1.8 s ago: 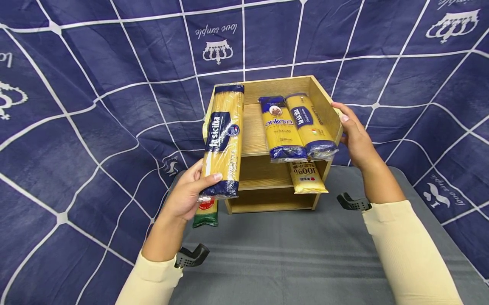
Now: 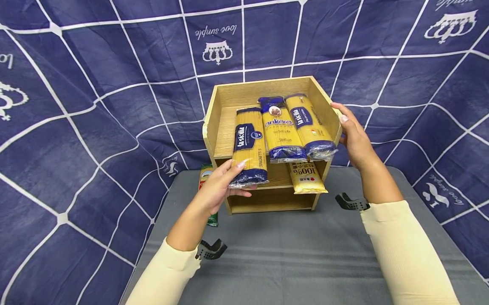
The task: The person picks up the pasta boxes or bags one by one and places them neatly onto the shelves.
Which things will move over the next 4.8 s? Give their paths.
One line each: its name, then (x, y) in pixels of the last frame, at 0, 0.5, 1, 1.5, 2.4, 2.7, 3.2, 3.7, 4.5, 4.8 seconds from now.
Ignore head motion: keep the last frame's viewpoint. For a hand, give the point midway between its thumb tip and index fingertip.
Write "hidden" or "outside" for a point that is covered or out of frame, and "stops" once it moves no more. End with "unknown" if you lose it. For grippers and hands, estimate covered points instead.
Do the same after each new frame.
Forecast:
blue and yellow La Sicilia spaghetti bag: (249, 145) (249, 144) (249, 144) (251, 137) (251, 130) stops
left hand: (243, 163) (235, 166) (242, 169) (244, 160) (245, 147) (246, 147) (246, 148) (240, 154) (217, 173) (203, 174)

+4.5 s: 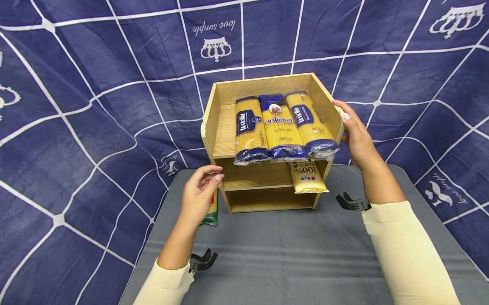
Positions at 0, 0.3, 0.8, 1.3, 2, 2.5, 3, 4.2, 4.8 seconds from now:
left hand: (216, 173) (202, 173) (198, 180) (197, 191) (194, 202) (195, 207) (196, 207) (195, 215) (199, 218)

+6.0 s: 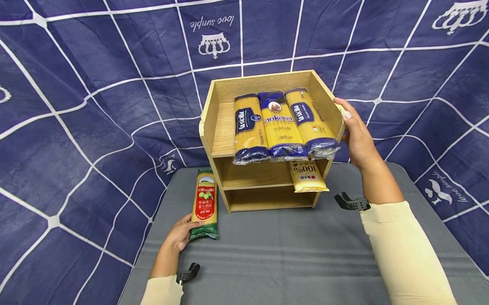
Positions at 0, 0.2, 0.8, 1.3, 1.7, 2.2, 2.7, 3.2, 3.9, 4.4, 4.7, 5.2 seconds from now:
green and red Olivoila spaghetti bag: (205, 203) (205, 204) (202, 210) (200, 219) (201, 232) (196, 242) (190, 241) (193, 237) (204, 230) (216, 224) (222, 222) (228, 217)
left hand: (198, 221) (198, 223) (193, 232) (190, 242) (187, 257) (180, 273) (173, 277) (177, 272) (186, 266) (197, 259) (203, 256) (211, 249)

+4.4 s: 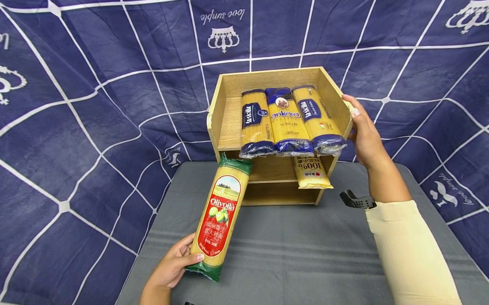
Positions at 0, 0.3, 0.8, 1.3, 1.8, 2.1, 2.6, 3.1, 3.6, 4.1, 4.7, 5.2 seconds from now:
green and red Olivoila spaghetti bag: (220, 216) (226, 215) (231, 210) (236, 206) (237, 200) (237, 193) (239, 183) (240, 174) (240, 171) (240, 172) (241, 166) (242, 161)
left hand: (200, 250) (206, 247) (215, 241) (222, 232) (225, 222) (226, 214) (230, 205) (232, 196) (233, 196) (237, 202) (237, 194) (237, 186)

